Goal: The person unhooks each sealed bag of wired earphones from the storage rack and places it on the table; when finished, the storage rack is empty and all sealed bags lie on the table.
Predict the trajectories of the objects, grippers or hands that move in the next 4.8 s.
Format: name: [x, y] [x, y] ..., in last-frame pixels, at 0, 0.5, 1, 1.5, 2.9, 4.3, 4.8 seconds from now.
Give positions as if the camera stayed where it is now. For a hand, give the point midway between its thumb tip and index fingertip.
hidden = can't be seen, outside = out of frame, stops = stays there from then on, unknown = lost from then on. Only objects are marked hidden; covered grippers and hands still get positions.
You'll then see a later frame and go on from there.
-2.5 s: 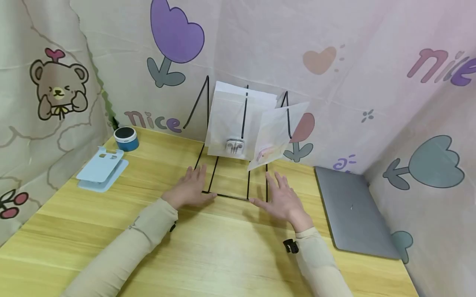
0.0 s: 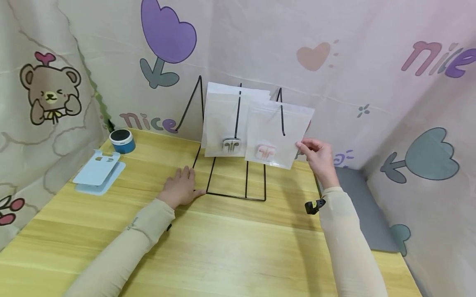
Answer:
white sealed bag with pink earphones: [277, 134] [284, 138] [286, 147] [288, 160] [302, 185] [294, 190] [287, 189]
right hand: [294, 144] [304, 146] [309, 157] [314, 172] [325, 188] [312, 192] [313, 184]

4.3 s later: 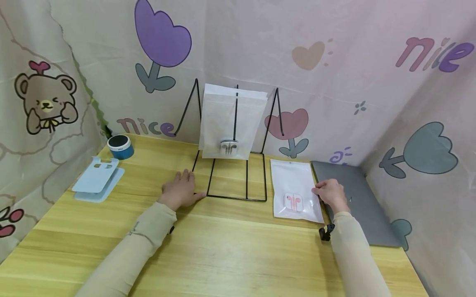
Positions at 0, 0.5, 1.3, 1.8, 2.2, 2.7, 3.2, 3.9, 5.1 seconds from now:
white sealed bag with black earphones: [231, 127] [231, 127] [231, 127] [231, 127] [231, 127] [233, 130] [236, 137] [240, 158] [281, 230]
right hand: [312, 191] [312, 182] [256, 151] [251, 135] [251, 133] [252, 133] [257, 140] [264, 152] [313, 221]

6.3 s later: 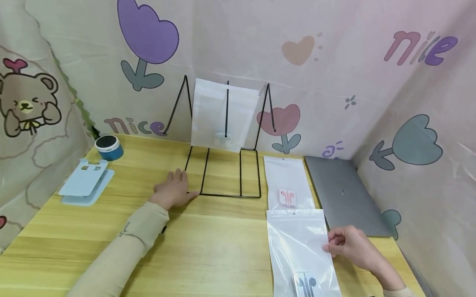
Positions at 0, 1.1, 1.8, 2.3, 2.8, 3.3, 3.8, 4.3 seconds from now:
right hand: [323, 251] [329, 256] [302, 208] [265, 187] [254, 185] stops

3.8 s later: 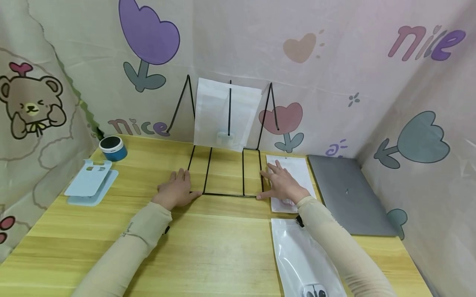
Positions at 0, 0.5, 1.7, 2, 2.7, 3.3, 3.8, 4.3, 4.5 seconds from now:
white sealed bag with pale blue earphones: [226, 115] [226, 115] [226, 116] [227, 117] [225, 132] [224, 148] [226, 166] [224, 186] [227, 204]
left hand: [187, 183] [189, 173] [196, 131] [201, 127] [206, 139] [203, 158] [205, 178] [205, 199] [206, 212]

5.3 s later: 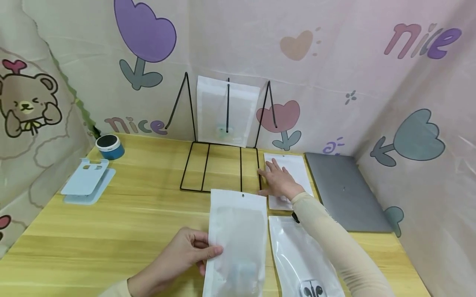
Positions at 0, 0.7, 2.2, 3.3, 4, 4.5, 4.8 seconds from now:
left hand: [216, 258] [208, 255] [196, 233] [196, 132] [196, 119] [203, 122] [206, 126]

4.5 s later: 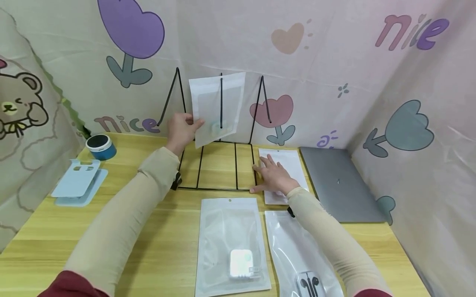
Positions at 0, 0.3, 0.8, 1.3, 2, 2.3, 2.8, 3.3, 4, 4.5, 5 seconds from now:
white sealed bag with mint green earphones: [217, 108] [218, 111] [217, 122] [218, 136] [217, 153] [217, 161] [202, 181] [170, 215] [150, 249] [153, 254] hidden
left hand: [196, 119] [198, 123] [194, 137] [191, 149] [188, 165] [186, 173] [169, 193] [134, 228] [106, 258] [106, 257] unknown

